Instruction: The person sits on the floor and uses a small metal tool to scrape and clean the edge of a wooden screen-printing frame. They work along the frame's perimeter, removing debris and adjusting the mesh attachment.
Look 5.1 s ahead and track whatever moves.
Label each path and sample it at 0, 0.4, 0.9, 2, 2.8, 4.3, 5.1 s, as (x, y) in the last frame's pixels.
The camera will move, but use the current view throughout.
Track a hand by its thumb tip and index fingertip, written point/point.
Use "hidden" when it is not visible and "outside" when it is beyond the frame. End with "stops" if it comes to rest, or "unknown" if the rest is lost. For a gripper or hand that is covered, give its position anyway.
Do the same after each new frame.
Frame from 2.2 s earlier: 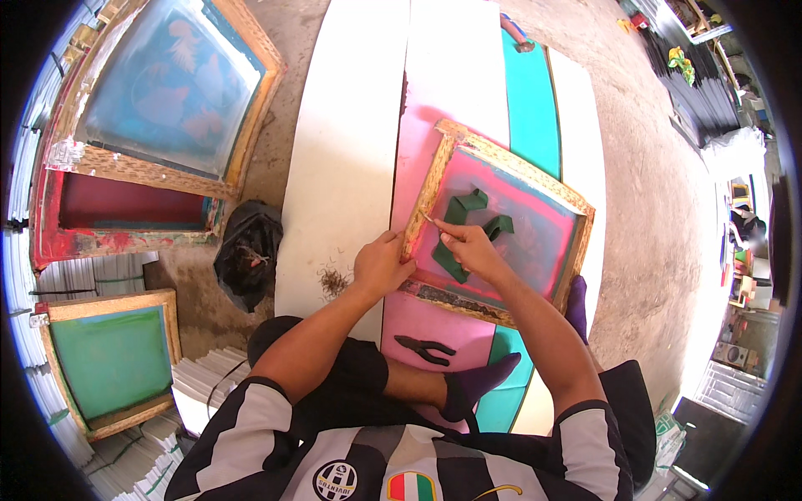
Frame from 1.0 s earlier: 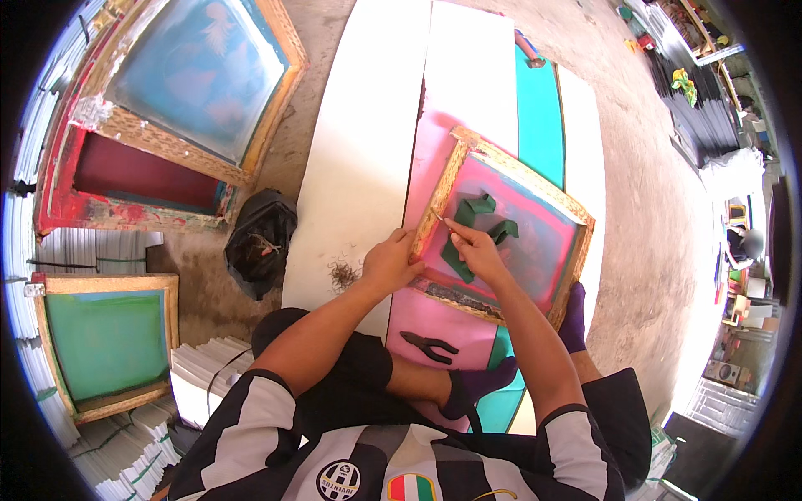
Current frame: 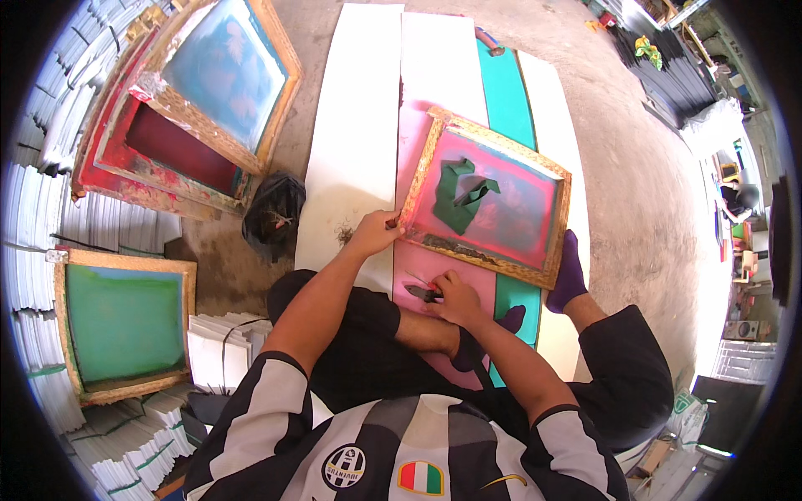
wooden screen-printing frame with pink mesh: (485, 198) (491, 197) (489, 205) (468, 196) (462, 203) stops
small red-handled screwdriver: (427, 284) (447, 255) (454, 212) (435, 184) (438, 191) (426, 191) (427, 192)
black pliers: (424, 293) (447, 264) hidden hidden (469, 236) stops
left hand: (405, 231)/(406, 216) (414, 224)/(401, 211) (413, 242)/(397, 236) (411, 241)/(401, 235) (408, 243)/(392, 229) stops
right hand: (426, 304)/(436, 287) (444, 276)/(454, 265) (455, 228)/(464, 222) (433, 194)/(441, 188) (447, 204)/(441, 190) (435, 200)/(425, 188) (416, 182)/(412, 182)

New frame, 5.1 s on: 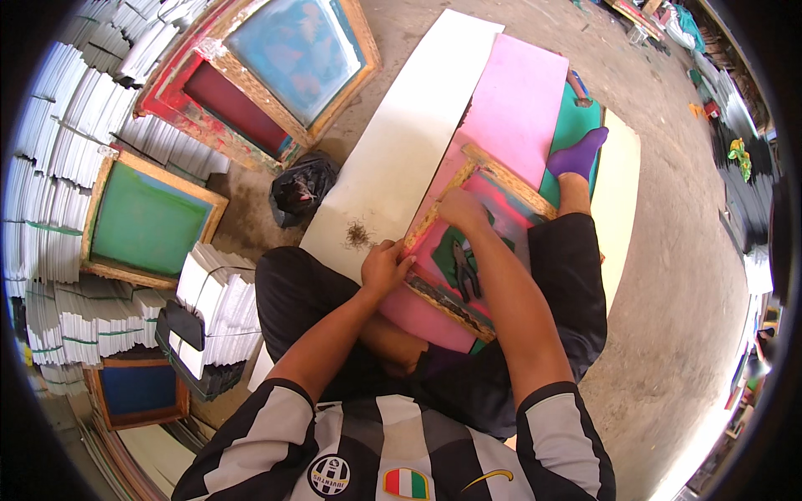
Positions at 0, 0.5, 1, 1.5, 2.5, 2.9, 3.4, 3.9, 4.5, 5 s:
right hand: (444, 207)/(443, 205) (453, 234)/(451, 222) (454, 233)/(454, 223) (452, 241)/(451, 225) (455, 229)/(449, 222) (457, 233)/(452, 221) (457, 230)/(452, 219) (454, 234)/(449, 221) (455, 231)/(455, 215) (461, 224)/(457, 212)

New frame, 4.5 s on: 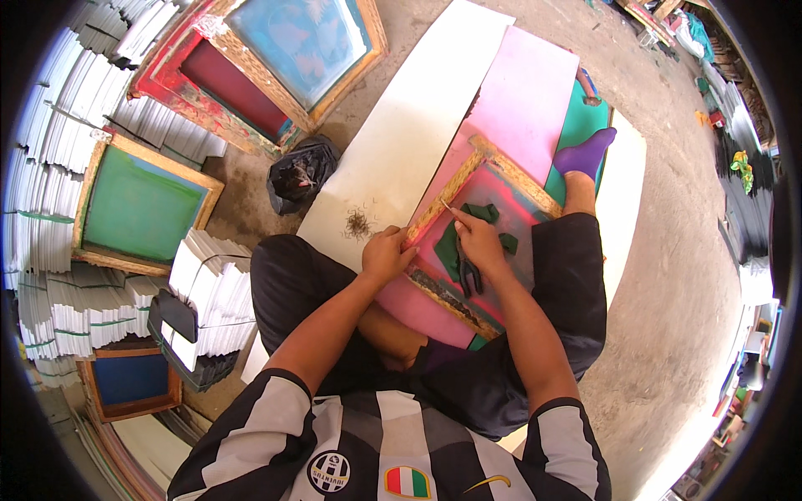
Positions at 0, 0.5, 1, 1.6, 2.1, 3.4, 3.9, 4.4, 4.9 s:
small red-handled screwdriver: (451, 212) (459, 205) (462, 207) (455, 205) (456, 201) (464, 201) (459, 200) (461, 203) (470, 194)
right hand: (458, 223)/(459, 207) (465, 217)/(461, 204) (468, 223)/(464, 212) (464, 220)/(458, 204) (464, 213)/(461, 193) (467, 217)/(465, 203) (467, 212)/(464, 195) (466, 207)/(461, 198) (474, 204)/(470, 192)

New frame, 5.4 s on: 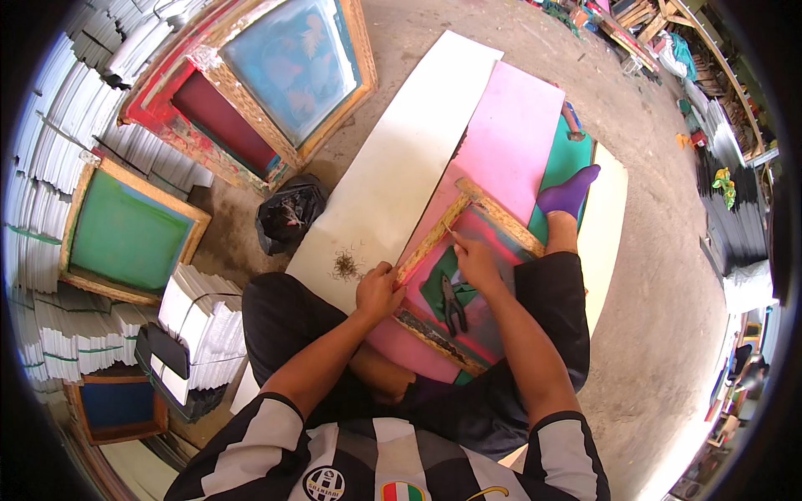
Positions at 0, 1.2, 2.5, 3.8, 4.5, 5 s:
left hand: (403, 289)/(398, 273) (406, 289)/(398, 271) (425, 252)/(419, 248) stops
right hand: (456, 248)/(454, 234) (466, 243)/(461, 229) (461, 244)/(460, 228) (460, 241)/(457, 228) (464, 238)/(457, 234) (468, 233)/(465, 221)

